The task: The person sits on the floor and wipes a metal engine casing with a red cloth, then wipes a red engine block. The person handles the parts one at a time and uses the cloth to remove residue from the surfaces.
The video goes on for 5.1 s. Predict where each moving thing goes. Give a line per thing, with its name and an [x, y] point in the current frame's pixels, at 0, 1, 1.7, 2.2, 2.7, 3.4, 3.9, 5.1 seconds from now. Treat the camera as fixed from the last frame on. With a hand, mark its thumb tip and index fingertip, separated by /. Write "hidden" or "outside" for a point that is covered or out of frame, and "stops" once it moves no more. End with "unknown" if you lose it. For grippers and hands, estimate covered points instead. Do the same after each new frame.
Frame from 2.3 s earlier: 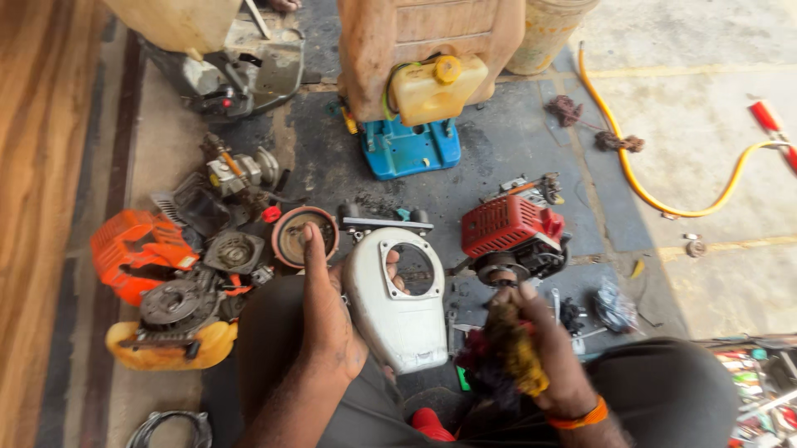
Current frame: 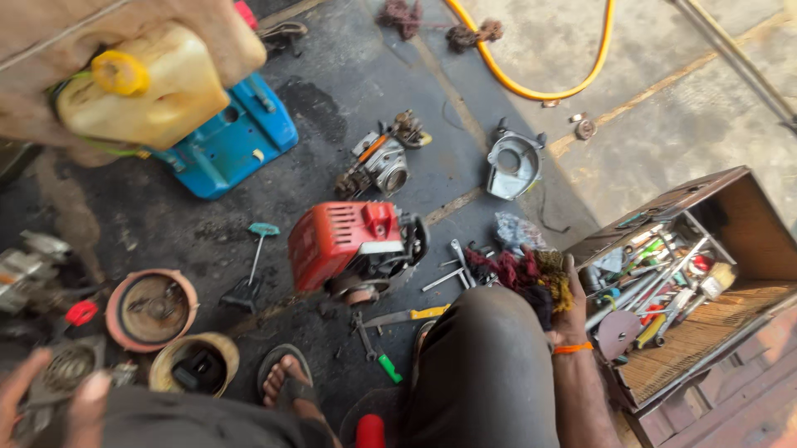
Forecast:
red and yellow rag: [529, 277] [490, 268] [390, 284] [400, 281] [426, 281] [404, 278] [403, 282] [419, 264]
right hand: [573, 252]/[533, 241] [486, 222]/[470, 230] [384, 259]/[418, 241] [395, 287]/[401, 277] [410, 285]/[416, 275] [403, 282]/[412, 272] [402, 281]/[406, 262] [408, 271]/[413, 255]

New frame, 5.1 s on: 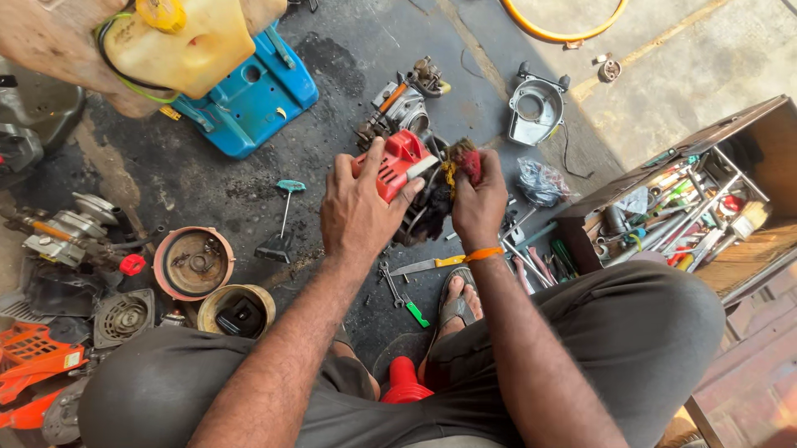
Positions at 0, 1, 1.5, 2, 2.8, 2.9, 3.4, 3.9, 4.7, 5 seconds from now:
red and yellow rag: [461, 165] [427, 196] [419, 202] [423, 218] [415, 207] [430, 214] [436, 182] [411, 219] [425, 210] [418, 189]
engine block with red cover: [406, 178] [399, 173] [394, 178] [382, 182] [390, 180] [391, 181] [389, 185] [386, 182] [385, 192] [381, 191]
left hand: [428, 173]/[376, 125] [426, 173]/[375, 124] [421, 174]/[375, 128] [414, 170]/[367, 126] [414, 176]/[369, 131] [415, 178]/[371, 134] [418, 178]/[373, 135] [413, 171]/[369, 132] stops
right hand: [450, 172]/[455, 157] [425, 196]/[435, 186] [427, 206]/[433, 176] [420, 208]/[411, 182] [417, 211]/[420, 184] [428, 202]/[425, 188] [425, 183]/[444, 173] [404, 195]/[415, 174] [418, 201]/[434, 188] [400, 181]/[429, 163]

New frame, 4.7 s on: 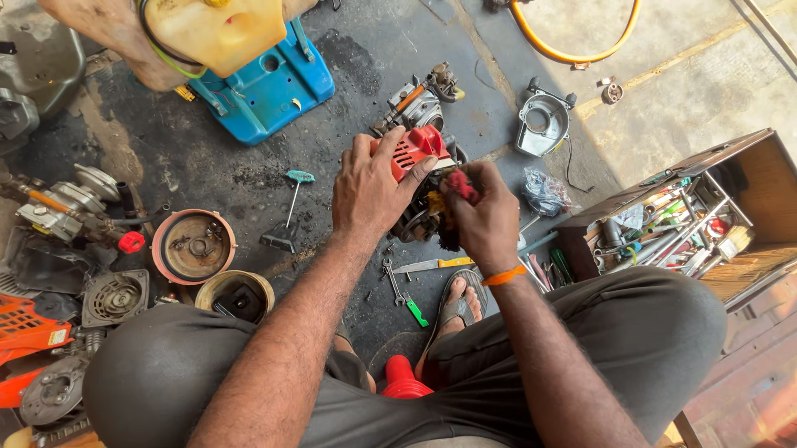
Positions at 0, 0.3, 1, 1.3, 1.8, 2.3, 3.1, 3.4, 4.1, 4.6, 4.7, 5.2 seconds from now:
red and yellow rag: [451, 197] [447, 175] [476, 209] [443, 164] [450, 183] [456, 228] [474, 221] [461, 206] [459, 207] [465, 204] [462, 208] [449, 222]
left hand: [450, 153]/[405, 113] [450, 153]/[408, 111] [447, 155]/[402, 115] [450, 153]/[405, 114] [445, 155]/[408, 116] [447, 154]/[404, 113] [454, 169]/[408, 117] [457, 172]/[414, 117] [461, 167]/[417, 114] [459, 165]/[420, 109] [455, 169]/[414, 116] [456, 171]/[415, 119]
right hand: [445, 187]/[460, 176] [430, 165]/[459, 150] [490, 175]/[479, 178] [438, 181]/[445, 164] [471, 214]/[432, 174] [461, 213]/[470, 200] [472, 196]/[469, 188] [461, 181]/[469, 170] [455, 181]/[464, 174] [451, 182]/[456, 184] [447, 191]/[456, 188] [446, 196]/[460, 196]

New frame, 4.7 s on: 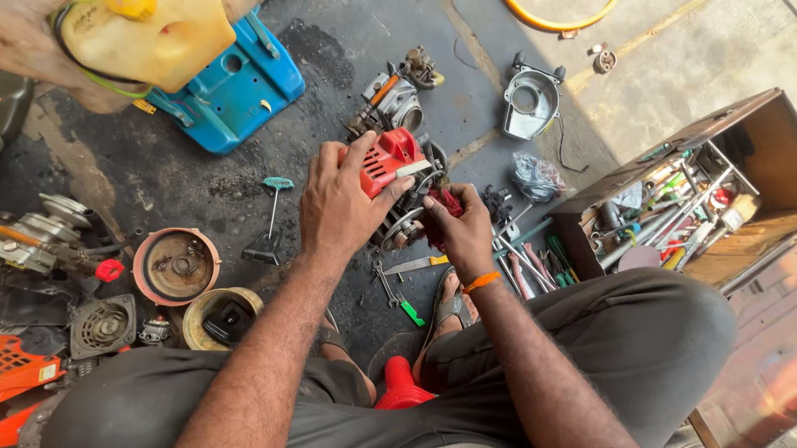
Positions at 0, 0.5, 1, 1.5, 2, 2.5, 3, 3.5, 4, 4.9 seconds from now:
red and yellow rag: [442, 209] [432, 223] [439, 197] [441, 208] [429, 242] [448, 214] [420, 262] [399, 317] [439, 308] [443, 280]
engine block with red cover: [398, 178] [401, 181] [400, 178] [399, 184] [407, 190] [407, 201] [395, 192] [401, 202] [365, 203] [362, 201]
left hand: [425, 174]/[374, 116] [427, 177]/[377, 119] [430, 174]/[378, 117] [428, 179]/[379, 120] [434, 180]/[384, 120] [437, 199]/[386, 129] [424, 191]/[374, 125] [428, 201]/[376, 133] [383, 163]/[339, 124] [351, 171]/[318, 141]
right hand: [424, 192]/[434, 188] [425, 196]/[441, 193] [433, 191]/[443, 191] [433, 182]/[442, 184] [412, 233]/[416, 225] [444, 222]/[448, 195] [414, 244]/[410, 221] [398, 294]/[405, 280] [434, 265]/[432, 264] [568, 285]/[581, 244]

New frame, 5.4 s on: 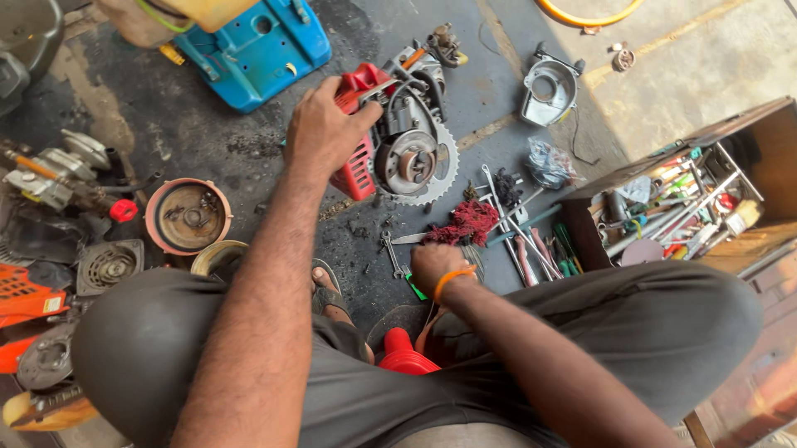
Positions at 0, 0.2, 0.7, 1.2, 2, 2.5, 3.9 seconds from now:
engine block with red cover: [389, 134] [379, 121] [373, 117] [389, 133] [397, 134] [399, 135] [393, 137]
small green-handled blade tool: [416, 287] [418, 279] [422, 258] [465, 160] hidden hidden [459, 148]
left hand: [392, 94]/[353, 67] [384, 70]/[343, 73] [375, 67]/[345, 72] [395, 97]/[376, 78] [403, 96]/[379, 77] [400, 98]/[375, 82] [393, 97]/[366, 96]
right hand: [411, 269]/[419, 254] [399, 266]/[405, 265] [404, 255]/[408, 254] [466, 158]/[475, 153] [459, 146]/[464, 151] [443, 165]/[445, 161] [454, 150]/[454, 142]

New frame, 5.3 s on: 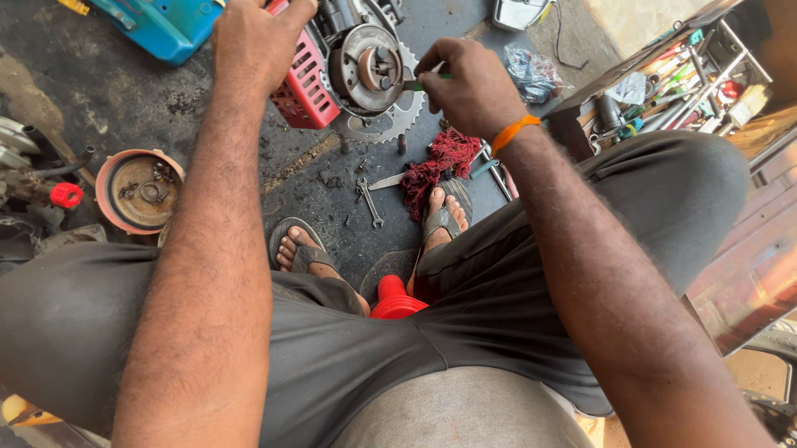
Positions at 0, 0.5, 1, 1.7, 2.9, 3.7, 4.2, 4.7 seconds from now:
engine block with red cover: [339, 60] [333, 52] [337, 52] [330, 68] [330, 65] [321, 72] [283, 52] outside
small green-handled blade tool: [425, 82] [421, 76] [399, 109] [381, 136] [363, 134] [439, 97] hidden hidden
left hand: outside outside outside [326, 39]/outside [327, 46]/outside [322, 48]/[263, 29] [337, 167]/[246, 30] [207, 144]/[92, 79]
right hand: [411, 61]/[411, 59] [397, 76]/[403, 72] [389, 94]/[400, 101] [372, 119]/[378, 129] [363, 119]/[371, 128] [437, 88]/[428, 89] [317, 19]/[273, 11] outside

